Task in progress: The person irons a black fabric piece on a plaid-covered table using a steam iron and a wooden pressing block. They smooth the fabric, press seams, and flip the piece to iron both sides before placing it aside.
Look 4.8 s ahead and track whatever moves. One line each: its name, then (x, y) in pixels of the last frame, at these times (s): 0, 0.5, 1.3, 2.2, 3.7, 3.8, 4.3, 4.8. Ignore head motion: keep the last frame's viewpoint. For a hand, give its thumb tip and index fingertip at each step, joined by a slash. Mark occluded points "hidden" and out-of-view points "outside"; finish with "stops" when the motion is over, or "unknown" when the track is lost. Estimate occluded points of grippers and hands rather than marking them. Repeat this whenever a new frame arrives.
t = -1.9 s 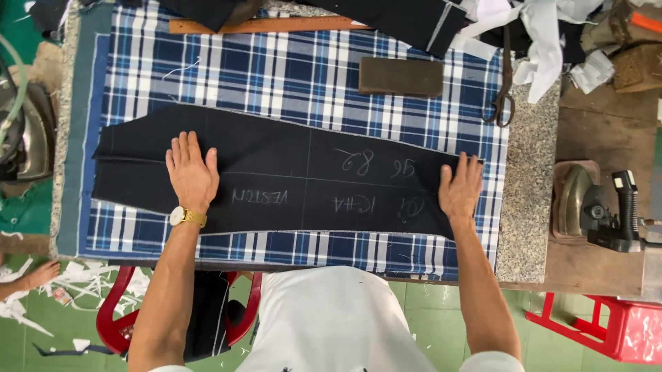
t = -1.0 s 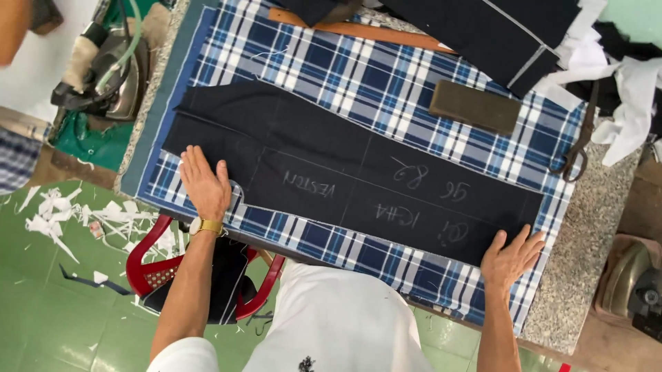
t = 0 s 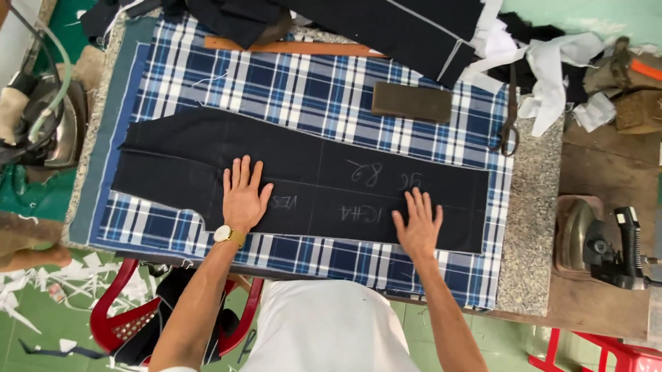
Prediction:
black chalk-marked fabric piece: (298, 181) (300, 185) (362, 242) (349, 141) (281, 177) stops
left hand: (272, 184)/(260, 161) (293, 187)/(279, 175) (389, 325)/(370, 306) (230, 161)/(240, 149) (186, 206)/(197, 176) (179, 215)/(193, 182) (342, 206)/(330, 179) (370, 222)/(367, 193)
right hand: (394, 213)/(406, 193) (406, 178)/(408, 159) (382, 270)/(355, 247) (436, 205)/(440, 186) (434, 239)/(422, 229) (429, 246)/(419, 236) (384, 231)/(394, 212) (500, 235)/(519, 220)

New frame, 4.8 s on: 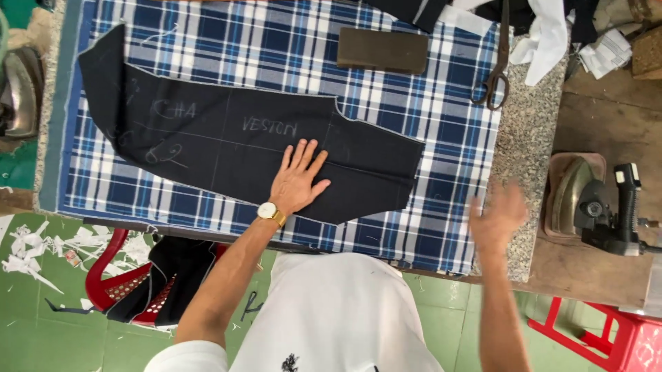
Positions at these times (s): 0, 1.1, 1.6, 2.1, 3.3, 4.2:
steam iron with black handle: (593, 207) (594, 212) (513, 227) (491, 157) (465, 198) (406, 168)
left hand: (331, 182)/(327, 151) (391, 200)/(394, 169) (392, 200)/(394, 169) (396, 200)/(395, 168) (399, 194)/(410, 155) (339, 190)/(327, 138)
right hand: (474, 194)/(494, 178) (606, 195)/(616, 195) (512, 198)/(524, 192) (487, 122)/(501, 135) (444, 207)/(457, 197) (364, 178)/(376, 167)

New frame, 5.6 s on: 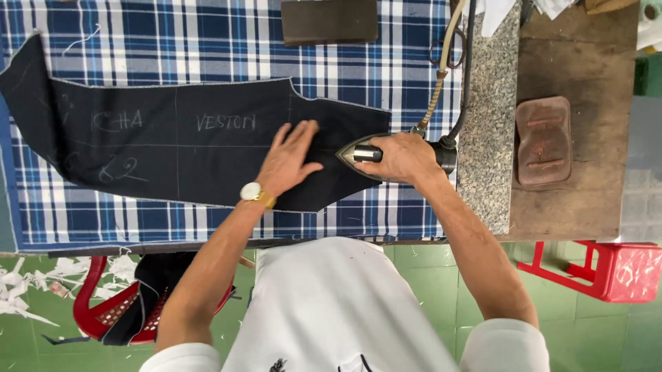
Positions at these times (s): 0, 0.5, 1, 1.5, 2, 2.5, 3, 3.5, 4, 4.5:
steam iron with black handle: (393, 157) (350, 151) (351, 149) (401, 160) (359, 155) (315, 146) (300, 142) (309, 144) (326, 143) (405, 159)
dark wooden pressing block: (329, 22) (329, 22) (329, 22) (329, 22) (329, 22) (329, 22) (329, 22) (331, 30) (210, 111) (300, 151)
left hand: (323, 167)/(314, 121) (301, 173)/(290, 125) (287, 168)/(274, 124) (292, 168)/(287, 125) (292, 173)/(283, 126) (243, 157)/(212, 115) (287, 71)/(267, 24) (322, 57)/(301, 16) (204, 144)/(181, 94) (286, 171)/(290, 129)
right hand: (359, 166)/(370, 155) (311, 162)/(326, 148) (311, 158)/(325, 150) (375, 163)/(392, 159) (324, 166)/(340, 154) (273, 156)/(291, 147) (255, 164)/(277, 150) (255, 166)/(282, 155) (274, 159)/(293, 155) (365, 166)/(382, 162)

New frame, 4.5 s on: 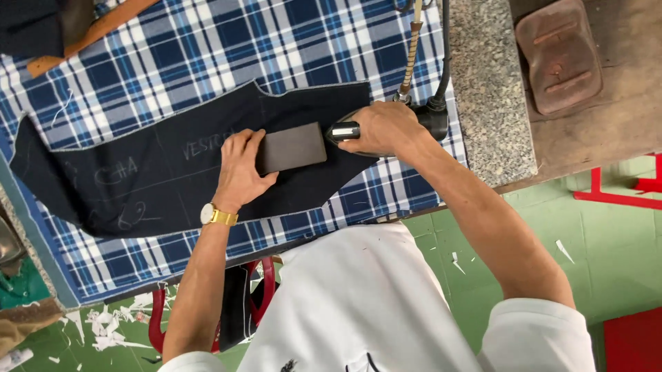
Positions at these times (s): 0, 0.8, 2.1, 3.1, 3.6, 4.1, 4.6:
steam iron with black handle: (385, 129) (388, 127) (455, 114) (456, 111) (392, 97) (226, 115) (217, 116)
dark wooden pressing block: (283, 150) (282, 151) (333, 137) (338, 183) (327, 200) stops
left hand: (275, 174)/(264, 133) (277, 173)/(265, 130) (324, 159)/(318, 118) (334, 206)/(324, 168) (235, 199)/(220, 192) stops
right hand: (343, 150)/(362, 139) (348, 144)/(367, 135) (420, 97)/(449, 99) (420, 100)/(444, 96) (358, 110)/(376, 90) (189, 155)/(208, 133) (169, 142)/(192, 114)

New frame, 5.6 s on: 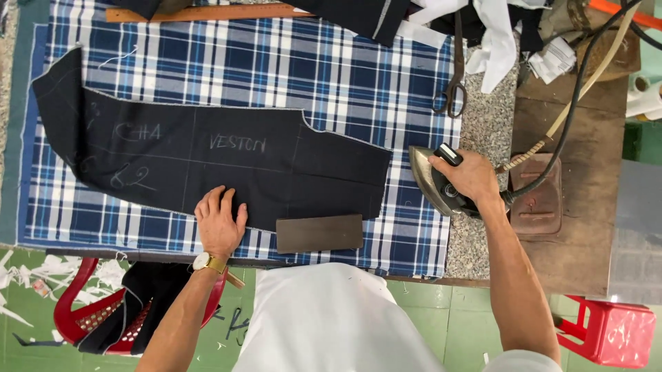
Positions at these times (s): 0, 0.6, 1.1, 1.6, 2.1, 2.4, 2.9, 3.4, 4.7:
black chalk-marked fabric piece: (212, 162) (212, 162) (212, 162) (212, 162) (212, 162) (219, 170) (210, 179) (380, 159) (186, 194)
steam iron with black handle: (447, 182) (452, 181) (449, 180) (446, 182) (455, 176) (462, 169) (472, 175) stops
dark wooden pressing block: (319, 234) (319, 234) (319, 234) (326, 225) (280, 46) stops
left hand: (243, 203)/(232, 190) (243, 203)/(230, 190) (299, 235)/(291, 211) (322, 245)/(329, 219) (331, 98)/(330, 88) (355, 158)/(355, 136) (362, 127)/(347, 142) (520, 120)/(491, 144) outside
right hand: (431, 157)/(450, 174) (429, 155)/(447, 167) (427, 155)/(449, 163) (430, 158)/(449, 164) (446, 146)/(462, 159) (448, 136)/(469, 149) (453, 175)/(441, 186) (332, 192)/(332, 179) (315, 180)/(311, 161)

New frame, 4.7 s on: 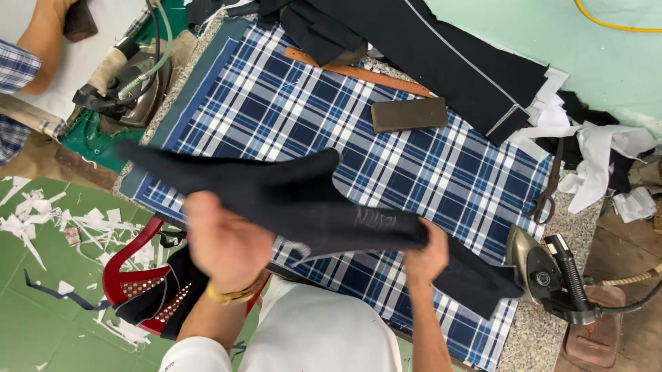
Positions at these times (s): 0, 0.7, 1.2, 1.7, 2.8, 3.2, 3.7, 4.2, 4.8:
black chalk-marked fabric piece: (326, 212) (366, 165) (330, 181) (333, 190) (327, 192) stops
steam iron with black handle: (548, 275) (548, 275) (548, 275) (548, 275) (545, 274) (546, 286) (547, 310) (532, 311) (369, 226)
left hand: (208, 193)/(214, 169) (154, 54)/(160, 79) (193, 141)/(191, 147) (194, 154)/(184, 157) (328, 205)/(315, 179) (413, 260)/(420, 234) (442, 283)/(451, 259) (294, 204)/(281, 184) (285, 141)/(274, 123)
right hand: (413, 235)/(420, 219) (590, 252)/(610, 249) (488, 291)/(487, 261) (494, 315)/(486, 286) (550, 263)/(572, 249) (549, 263)/(561, 280) (553, 291)/(561, 304) (529, 281)/(540, 290) (340, 215)/(358, 207)

